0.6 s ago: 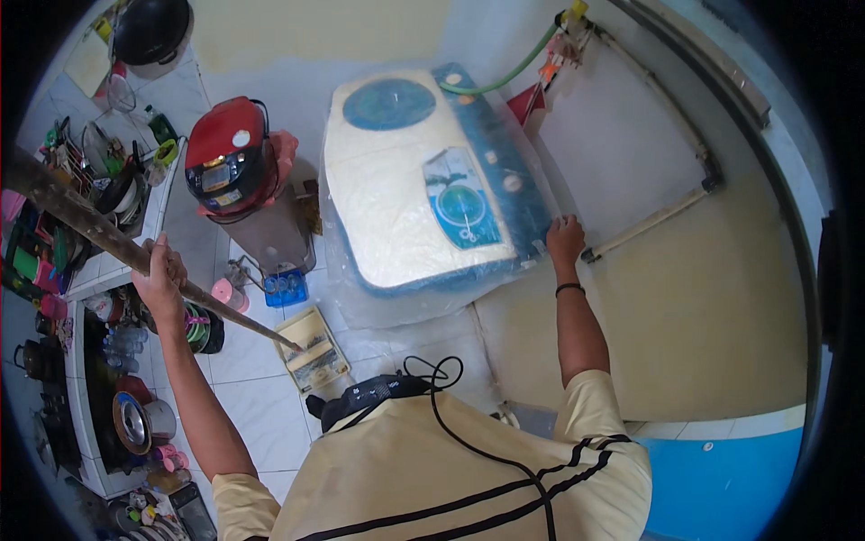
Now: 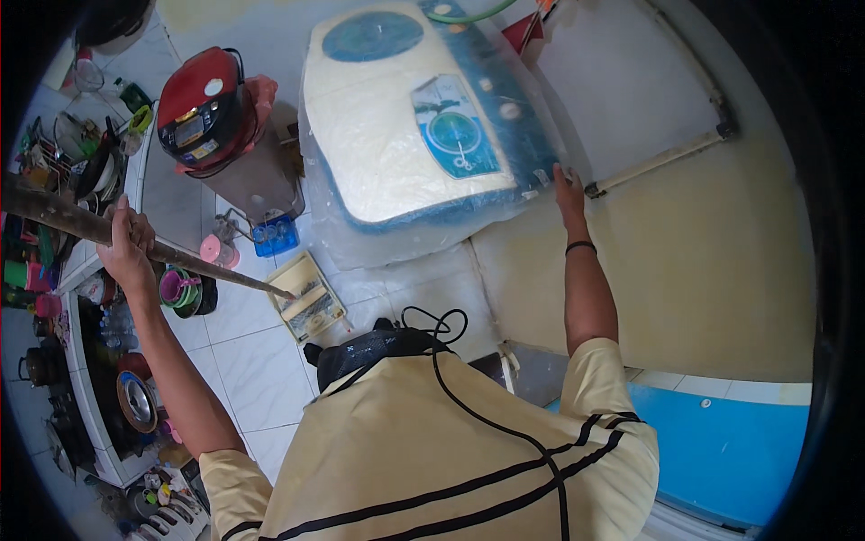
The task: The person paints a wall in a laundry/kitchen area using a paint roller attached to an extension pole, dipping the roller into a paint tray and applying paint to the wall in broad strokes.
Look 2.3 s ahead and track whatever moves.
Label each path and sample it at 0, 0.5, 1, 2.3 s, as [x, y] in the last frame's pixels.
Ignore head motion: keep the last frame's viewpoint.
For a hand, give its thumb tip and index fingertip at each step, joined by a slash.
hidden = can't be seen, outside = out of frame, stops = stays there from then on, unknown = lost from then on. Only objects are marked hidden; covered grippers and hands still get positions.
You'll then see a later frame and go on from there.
right hand: [557, 164]/[567, 168] [544, 154]/[547, 164] [547, 155]/[550, 166] [568, 178]/[582, 184]

